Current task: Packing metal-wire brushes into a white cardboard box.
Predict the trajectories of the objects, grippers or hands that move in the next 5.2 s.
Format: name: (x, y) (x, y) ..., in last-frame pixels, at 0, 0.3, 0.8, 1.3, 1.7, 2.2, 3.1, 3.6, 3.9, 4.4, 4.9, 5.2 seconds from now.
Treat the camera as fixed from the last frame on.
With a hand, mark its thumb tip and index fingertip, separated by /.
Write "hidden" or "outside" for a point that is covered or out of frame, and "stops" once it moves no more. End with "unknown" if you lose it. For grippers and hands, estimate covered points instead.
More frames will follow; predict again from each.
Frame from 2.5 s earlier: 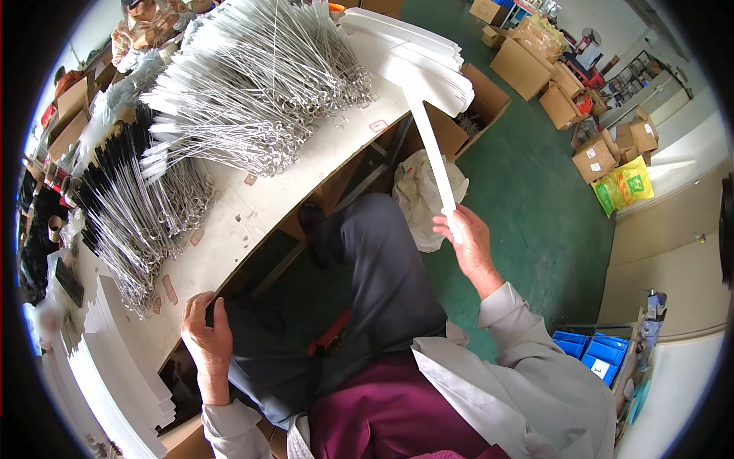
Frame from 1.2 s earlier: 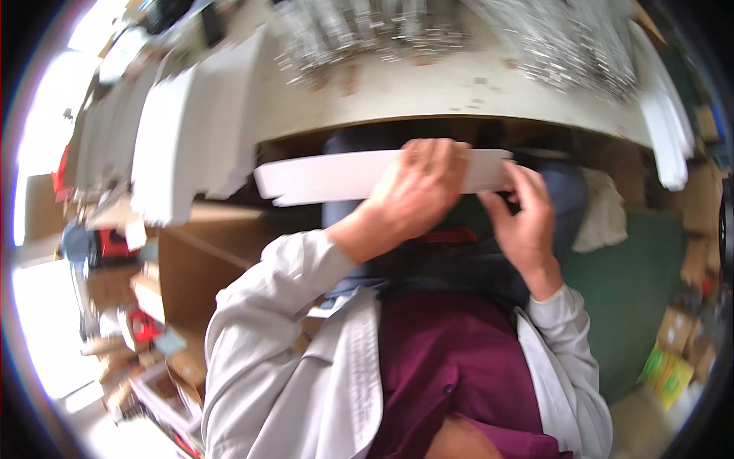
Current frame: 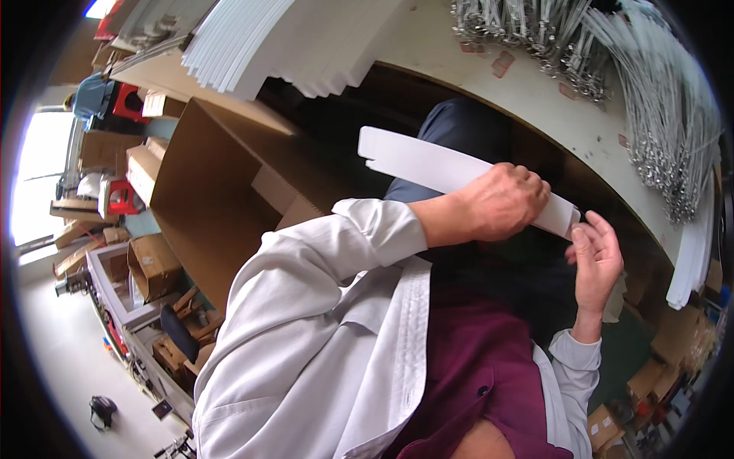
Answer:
long white cardboard box: (468, 178) (466, 179) (501, 190) (538, 117) (529, 102) (527, 111) (514, 161) (504, 187) (488, 197) (489, 206) (485, 216) (481, 221)
left hand: (529, 212)/(541, 190) (527, 221)/(545, 193) (510, 219)/(534, 184) (533, 135)/(548, 100) (542, 127)/(548, 95) (507, 131)/(514, 81) (508, 192)/(516, 151) (496, 212)/(509, 168) (453, 225)/(481, 178) (503, 229)/(525, 184) (497, 232)/(506, 203) (497, 237)/(511, 192)
right hand: (574, 230)/(582, 211) (544, 230)/(559, 189) (539, 233)/(561, 193) (572, 163)/(584, 129) (579, 149)/(585, 119) (554, 161)/(583, 120) (558, 205)/(582, 184) (538, 209)/(548, 194) (549, 210)/(539, 206) (514, 221)/(511, 220) (511, 223)/(516, 206) (517, 222)/(510, 217)

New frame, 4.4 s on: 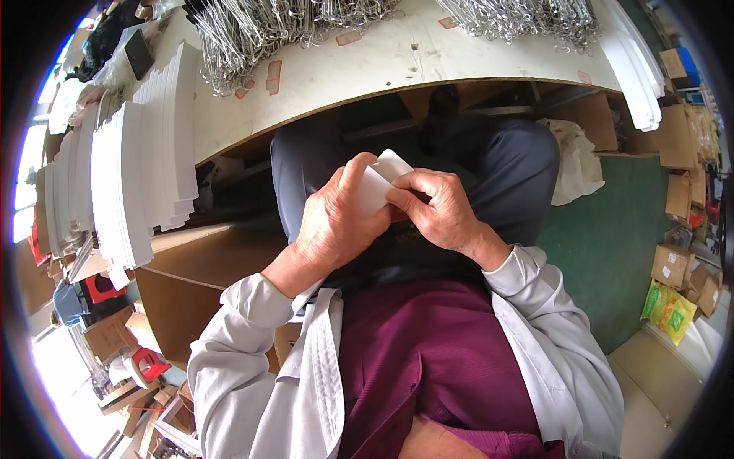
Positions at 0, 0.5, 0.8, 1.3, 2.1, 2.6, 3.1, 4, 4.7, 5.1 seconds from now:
long white cardboard box: (369, 193) (374, 203) (374, 209) (377, 213) (377, 218) (374, 214) (343, 184) (308, 88) stops
bunch of black-bristled wire brushes: hidden hidden hidden hidden hidden hidden hidden hidden (296, 0) outside
left hand: (386, 208)/(372, 155) (389, 212)/(372, 184) (393, 215)/(368, 172) (393, 223)/(368, 180) (387, 230)/(369, 191) (382, 225)/(365, 184) (357, 200)/(341, 154) (316, 26)/(315, 12) (310, 11)/(304, 13) (248, 26)/(251, 32)
right hand: (386, 195)/(388, 195) (384, 201)/(381, 180) (390, 194)/(387, 192) (386, 196)/(389, 195) (391, 195)/(394, 202) (374, 221)/(380, 175) (406, 145)/(407, 121) (388, 74)/(397, 51) (328, 18)/outside (318, 15)/outside

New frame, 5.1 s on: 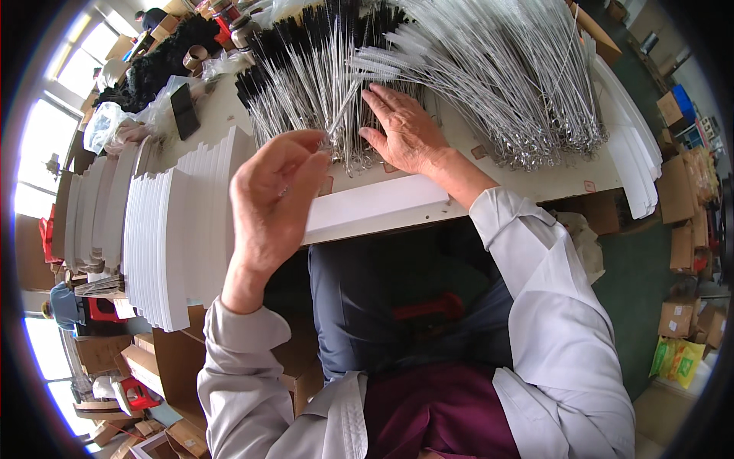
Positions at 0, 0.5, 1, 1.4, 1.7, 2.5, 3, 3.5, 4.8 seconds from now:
bunch of black-bristled wire brushes: (341, 115) (271, 157) (364, 258) (411, 259) (428, 256) (507, 249) (540, 247) (588, 219) (563, 143)
left hand: (317, 158)/(317, 163) (136, 197)/(164, 195) (231, 168)/(261, 170) (362, 213)/(374, 207) (370, 209)/(385, 201) (421, 228)/(436, 204) (481, 250)/(479, 246) (536, 234)/(533, 228) (511, 115)/(513, 107)
right hand: (363, 130)/(371, 92) (388, 75)/(388, 83) (353, 209)/(316, 231) (406, 259)/(388, 258) (426, 251)/(405, 259) (495, 250)/(491, 249) (522, 256)/(525, 248) (588, 214)/(560, 211) (564, 132)/(540, 142)

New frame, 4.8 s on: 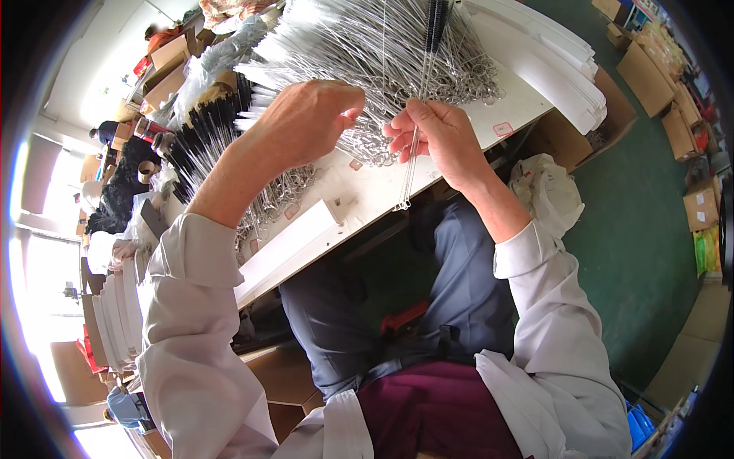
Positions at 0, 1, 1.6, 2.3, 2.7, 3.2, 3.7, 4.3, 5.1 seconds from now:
long white cardboard box: (281, 252) (281, 252) (281, 252) (281, 252) (281, 252) (281, 252) (281, 252) (283, 261) (212, 294)
bunch of black-bristled wire brushes: (420, 109) (383, 85) (316, 167) (297, 253) (298, 259) (314, 283) (352, 278) (391, 265) (361, 316)
bunch of white-bristled wire brushes: hidden (188, 102) (231, 292) (298, 294) (289, 285) (302, 298) (343, 281) (385, 267) (356, 319)
left hand: (348, 118)/(344, 111) (101, 84)/(108, 78) (129, 198)/(134, 199) (228, 238)/(231, 241) (226, 258)/(234, 254) (220, 255)/(225, 253) (278, 293)/(269, 282) (278, 283)/(257, 262) (196, 281)/(207, 270)
right hand: (412, 98)/(395, 123) (368, 72)/(362, 95) (291, 147)/(290, 168) (300, 268)/(299, 286) (296, 270)/(296, 281) (328, 298)/(328, 320) (357, 287)/(360, 297) (395, 275)/(402, 288) (370, 326)/(385, 331)

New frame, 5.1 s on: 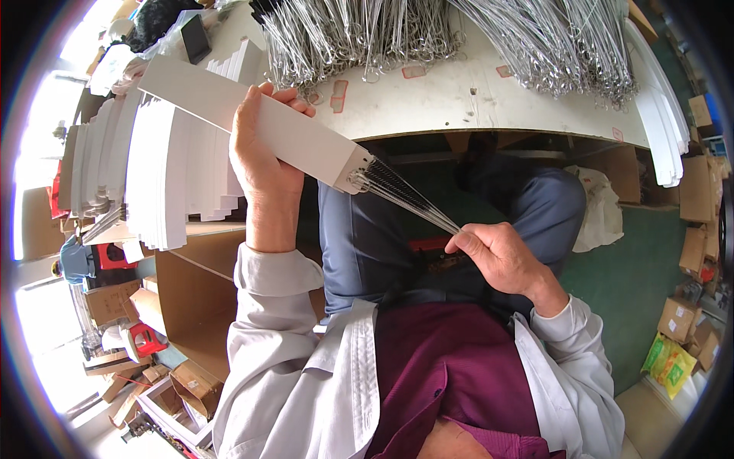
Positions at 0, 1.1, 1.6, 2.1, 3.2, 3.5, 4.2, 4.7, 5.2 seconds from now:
long white cardboard box: (262, 119) (322, 154) (346, 209) (396, 226) (412, 233) (412, 233) (418, 231) (418, 240) (414, 240)
bunch of black-bristled wire brushes: (442, 220) (393, 179) (415, 194) (433, 207) hidden hidden hidden hidden hidden
bunch of white-bristled wire brushes: (434, 221) (393, 181) (416, 197) (436, 212) hidden hidden hidden hidden hidden
left hand: (252, 91)/(272, 86) (316, 132)/(345, 133) (389, 250)/(399, 199) (397, 244)/(387, 208) (416, 253)/(402, 218) (417, 253)/(400, 215) (424, 253)/(422, 197) (425, 254)/(421, 212) (421, 254)/(407, 209)
right hand: (456, 235)/(453, 249) (422, 201)/(428, 191) (419, 219)/(430, 210) (453, 195)/(449, 193) (430, 216)/(435, 201) (439, 222)/(433, 209) (442, 221)/(436, 208) (436, 221)/(426, 227) (421, 224)/(424, 224)

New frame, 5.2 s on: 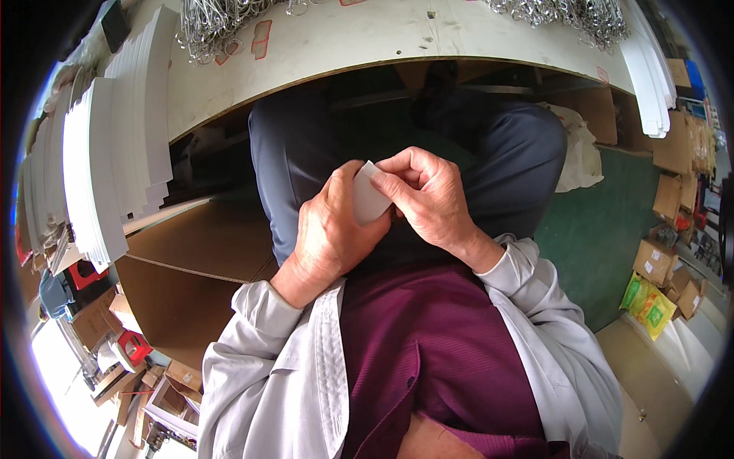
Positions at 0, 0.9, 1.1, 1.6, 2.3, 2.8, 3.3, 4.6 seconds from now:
long white cardboard box: (368, 196) (360, 199) (359, 198) (352, 191) (225, 183) (104, 140) hidden hidden
left hand: (380, 209)/(357, 159) (376, 209)/(354, 167) (379, 209)/(356, 167) (372, 203)/(349, 162) (228, 183)/(217, 170) (112, 121)/(98, 118) (165, 109)/(152, 87) (225, 85)/(219, 71)
right hand: (375, 176)/(379, 175) (362, 203)/(359, 166) (365, 199)/(362, 156) (361, 196)/(357, 156) (392, 87)/(392, 68) (420, 41)/(419, 38) (529, 50)/(536, 45) (622, 136)/(636, 133)

